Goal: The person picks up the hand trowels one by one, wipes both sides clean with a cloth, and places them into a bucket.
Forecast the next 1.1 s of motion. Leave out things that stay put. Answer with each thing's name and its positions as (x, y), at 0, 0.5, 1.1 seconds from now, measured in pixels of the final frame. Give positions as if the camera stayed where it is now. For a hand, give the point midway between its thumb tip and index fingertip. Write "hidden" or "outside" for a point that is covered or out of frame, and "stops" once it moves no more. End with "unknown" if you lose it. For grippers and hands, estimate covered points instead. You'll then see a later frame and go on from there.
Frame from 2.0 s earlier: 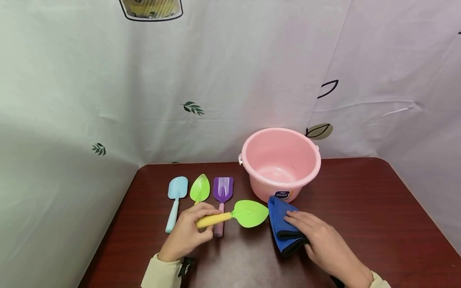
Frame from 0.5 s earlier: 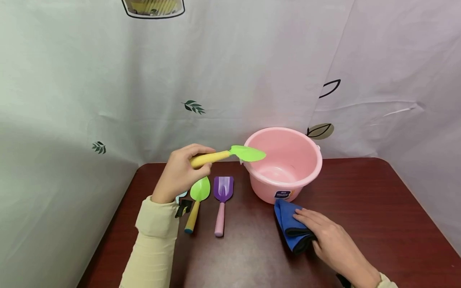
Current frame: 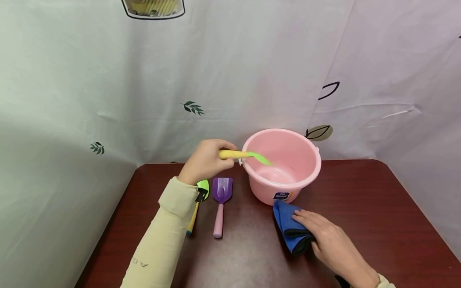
green trowel with yellow handle: (249, 154) (257, 162) (256, 159)
left hand: (230, 157) (242, 159) (248, 155)

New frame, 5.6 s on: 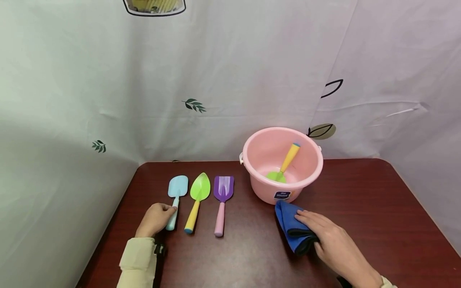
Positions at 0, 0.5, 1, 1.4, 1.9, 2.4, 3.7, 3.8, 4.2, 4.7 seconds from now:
light blue trowel: (176, 199) (176, 199) (176, 195) (186, 197) (201, 203) (218, 210) (243, 226) stops
blue cloth with black trim: (295, 227) (296, 227) (294, 227) (291, 227) (287, 226) (280, 226) (267, 229) (267, 230) stops
left hand: (168, 213) (167, 211) (167, 208) (176, 209) (190, 216) (202, 223) (229, 236) stops
right hand: (306, 228) (306, 229) (305, 229) (303, 228) (301, 227) (294, 227) (270, 230) (269, 232) (267, 240) (269, 239)

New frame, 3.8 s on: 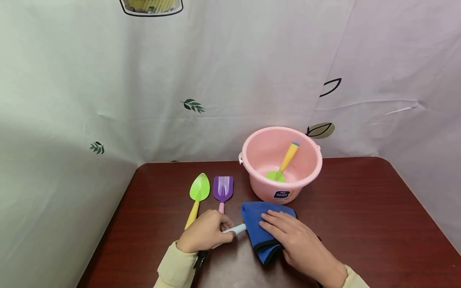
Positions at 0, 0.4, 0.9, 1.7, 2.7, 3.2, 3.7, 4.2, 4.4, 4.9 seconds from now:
blue cloth with black trim: (267, 230) (268, 231) (270, 232) (280, 228) (284, 222) (276, 224) (270, 228) (268, 231) stops
left hand: (229, 236) (230, 236) (230, 238) (224, 239) (220, 239) (224, 238) (227, 236) stops
right hand: (269, 232) (267, 240) (270, 239) (285, 232) (293, 225) (286, 226) (275, 231) (267, 236) (266, 239) (266, 242)

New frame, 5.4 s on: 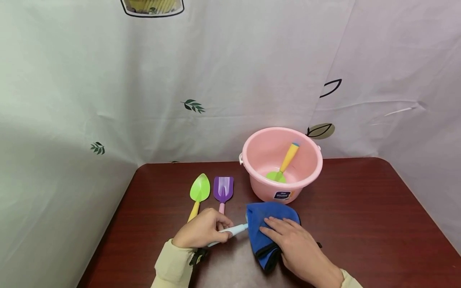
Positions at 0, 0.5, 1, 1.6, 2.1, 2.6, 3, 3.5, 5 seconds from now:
light blue trowel: (243, 226) (242, 228) (239, 223) (234, 220) (234, 222) (235, 222) (236, 221) (236, 220) (246, 222)
blue cloth with black trim: (271, 232) (276, 229) (282, 224) (284, 224) (284, 222) (284, 222) (285, 221) (285, 221) (270, 225)
left hand: (228, 237) (225, 238) (223, 234) (219, 233) (216, 236) (216, 237) (217, 235) (219, 229) (232, 229)
right hand: (270, 239) (275, 234) (285, 229) (292, 223) (294, 221) (294, 220) (295, 219) (297, 217) (275, 226)

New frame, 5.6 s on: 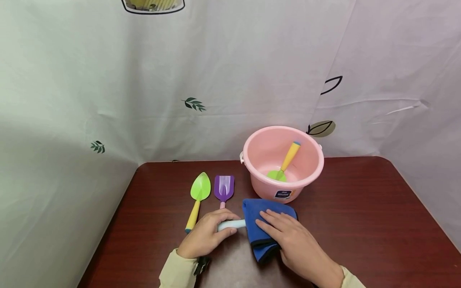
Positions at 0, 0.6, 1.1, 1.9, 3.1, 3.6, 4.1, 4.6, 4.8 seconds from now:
light blue trowel: (247, 222) (248, 222) (246, 222) (238, 219) (249, 221) (249, 221) (248, 221) (245, 222) (242, 222)
blue cloth with black trim: (267, 227) (270, 226) (275, 224) (286, 221) (271, 226) (270, 227) (272, 227) (277, 226) (278, 226)
left hand: (235, 228) (234, 229) (231, 228) (224, 227) (237, 226) (237, 226) (235, 227) (229, 228) (227, 228)
right hand: (266, 233) (273, 231) (282, 229) (297, 225) (277, 231) (274, 235) (280, 235) (286, 233) (288, 233)

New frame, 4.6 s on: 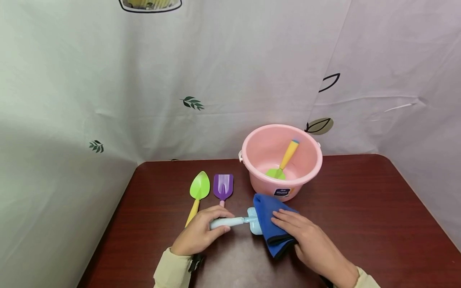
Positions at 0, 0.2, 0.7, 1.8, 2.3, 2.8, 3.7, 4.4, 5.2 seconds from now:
light blue trowel: (243, 220) (241, 220) (235, 220) (219, 186) (233, 164) (248, 154) (253, 157) (255, 158) (278, 164)
blue cloth with black trim: (276, 224) (277, 224) (281, 224) (285, 229) stops
left hand: (228, 226) (226, 226) (221, 228) (197, 194) (211, 169) (231, 156) (249, 149) (252, 142) (237, 140)
right hand: (285, 231) (287, 231) (292, 229) stops

